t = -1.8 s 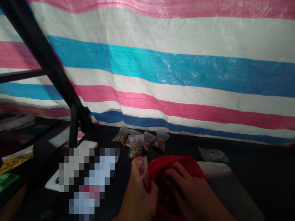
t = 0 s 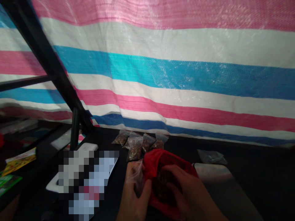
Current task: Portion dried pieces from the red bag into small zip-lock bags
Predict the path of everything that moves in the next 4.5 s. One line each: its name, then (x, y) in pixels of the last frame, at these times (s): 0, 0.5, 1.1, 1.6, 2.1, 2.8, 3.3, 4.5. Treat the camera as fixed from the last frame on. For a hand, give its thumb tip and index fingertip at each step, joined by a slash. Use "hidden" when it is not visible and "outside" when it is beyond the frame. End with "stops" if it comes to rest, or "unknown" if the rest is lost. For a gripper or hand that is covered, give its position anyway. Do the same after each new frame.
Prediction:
red plastic bag of dried pieces: (166, 180) (171, 181) (171, 181) (171, 181) (171, 181) (170, 180) (172, 179) (170, 176)
small clear zip-lock bag: (136, 177) (149, 180) (149, 183) (151, 187) (143, 173) (135, 174) (137, 174) (140, 182)
small clear plastic scoop cup: (164, 177) (163, 173) (154, 186) (156, 189) (164, 173) hidden hidden hidden
left hand: (146, 175)/(147, 166) (152, 177)/(156, 166) (152, 178)/(156, 173) (153, 182)/(159, 181) (152, 174)/(145, 172) (146, 166)/(146, 169) (148, 167)/(146, 173) (148, 171)/(150, 181)
right hand: (173, 185)/(160, 172) (169, 179)/(162, 168) (163, 192)/(148, 181) (158, 197)/(149, 178) (178, 176)/(164, 166) (197, 183)/(175, 161) (192, 173)/(175, 155) (194, 186)/(172, 167)

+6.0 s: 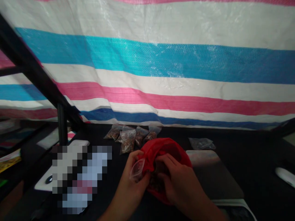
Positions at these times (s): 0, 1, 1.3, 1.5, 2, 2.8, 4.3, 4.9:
small clear zip-lock bag: (137, 170) (119, 189) (138, 207) (140, 209) (144, 176) (135, 173) (138, 174) (137, 169)
small clear plastic scoop cup: (159, 168) (164, 162) (163, 162) (163, 160) (160, 162) (155, 163) (159, 159) (158, 162)
left hand: (152, 170)/(146, 155) (134, 175)/(127, 179) (133, 196)/(140, 198) (134, 194)/(141, 200) (146, 169)/(145, 173) (148, 166)/(144, 168) (145, 164)/(143, 169) (149, 167)/(146, 163)
right hand: (165, 175)/(155, 165) (171, 166)/(159, 155) (169, 166)/(159, 156) (168, 166)/(159, 155) (177, 170)/(163, 157) (163, 168)/(153, 158) (169, 163)/(155, 154) (165, 165)/(155, 156)

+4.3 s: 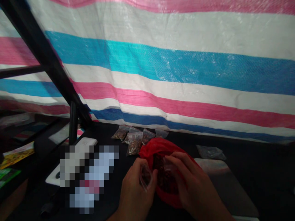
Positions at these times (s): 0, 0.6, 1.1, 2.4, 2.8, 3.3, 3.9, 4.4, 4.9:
small clear zip-lock bag: (145, 177) (145, 172) (145, 172) (147, 183) (146, 179) (140, 173) (142, 170) (149, 182) (145, 178)
small clear plastic scoop cup: (168, 165) (165, 167) (165, 165) (167, 167) (166, 174) (162, 172) (164, 163) (156, 175) (165, 167)
left hand: (153, 169)/(150, 173) (157, 172)/(154, 167) (157, 168)/(153, 169) (155, 180)/(148, 172) (155, 179)/(151, 173) (150, 173)/(148, 167) (152, 165)/(150, 166) (160, 177)/(160, 172) (153, 173)/(151, 165)
right hand: (178, 170)/(164, 159) (172, 172)/(162, 161) (171, 168)/(164, 159) (184, 178)/(165, 159) (179, 180)/(163, 167) (169, 179)/(159, 166) (170, 169)/(161, 157) (170, 181)/(157, 173) (174, 169)/(164, 162)

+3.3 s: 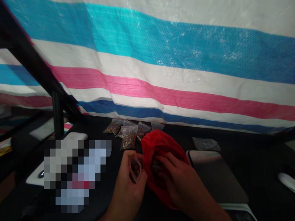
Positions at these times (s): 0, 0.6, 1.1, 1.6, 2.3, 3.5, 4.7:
small clear zip-lock bag: (135, 169) (136, 165) (144, 176) (140, 172) (136, 167) (145, 174) (147, 166)
small clear plastic scoop cup: (158, 166) (160, 157) (152, 170) (161, 161) (157, 158) (149, 180) (168, 160)
left hand: (145, 168)/(143, 162) (147, 159)/(145, 161) (156, 171)/(156, 166) (149, 167)/(146, 159) (151, 160)/(145, 163) (145, 176)/(147, 160) (149, 165)/(149, 161)
right hand: (165, 172)/(154, 159) (166, 162)/(157, 151) (167, 177)/(153, 169) (170, 163)/(160, 156) (169, 164)/(161, 155) (150, 190)/(146, 189) (178, 159)/(172, 159)

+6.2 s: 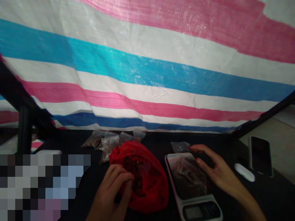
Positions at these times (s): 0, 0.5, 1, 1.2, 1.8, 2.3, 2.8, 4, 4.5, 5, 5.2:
red plastic bag of dried pieces: (140, 175) (141, 175) (141, 176) (138, 178) (127, 177) (132, 176) (133, 180) (143, 174) stops
small clear zip-lock bag: (191, 174) (189, 169) (189, 169) (189, 167) (145, 172) (150, 172) (151, 170) (190, 171) (190, 171) (188, 170) (188, 169)
left hand: (128, 179)/(134, 182) (125, 179)/(132, 183) (124, 180)/(131, 184) (123, 179)/(130, 183) (121, 179)/(128, 184) (122, 178)/(128, 183) (120, 177)/(126, 183) (135, 198)/(141, 210) unknown
right hand: (195, 157)/(190, 150) (191, 172)/(188, 159) (184, 173)/(183, 159) (179, 169)/(179, 161) (151, 178)/(137, 159) (152, 175)/(139, 161) (151, 169)/(143, 157) (203, 166)/(190, 158) (191, 176)/(184, 150) (187, 178)/(179, 161) (182, 173)/(178, 163)

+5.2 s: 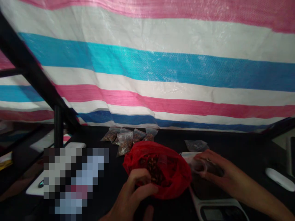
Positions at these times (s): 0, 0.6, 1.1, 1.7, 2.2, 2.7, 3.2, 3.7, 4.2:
red plastic bag of dried pieces: (158, 169) (147, 169) (147, 170) (153, 171) (157, 169) (153, 177) (153, 177) (150, 176) (150, 176)
small clear zip-lock bag: (206, 167) (158, 168) (160, 170) (206, 170) (208, 176) (208, 176) (208, 174) (155, 183) (139, 175)
left hand: (145, 194)/(156, 188) (134, 177)/(142, 175) (135, 180)/(142, 176) (135, 181)/(142, 177) (157, 201)/(165, 197) (166, 212)/(176, 208) (158, 208)/(167, 213) (159, 196)/(152, 167) (142, 175)/(145, 169)
right hand: (199, 171)/(194, 161) (163, 171)/(146, 158) (164, 171)/(147, 159) (198, 172)/(190, 156) (221, 163)/(216, 151) (218, 166)/(212, 158) (204, 177)/(200, 161) (161, 186)/(155, 167) (167, 167)/(152, 162)

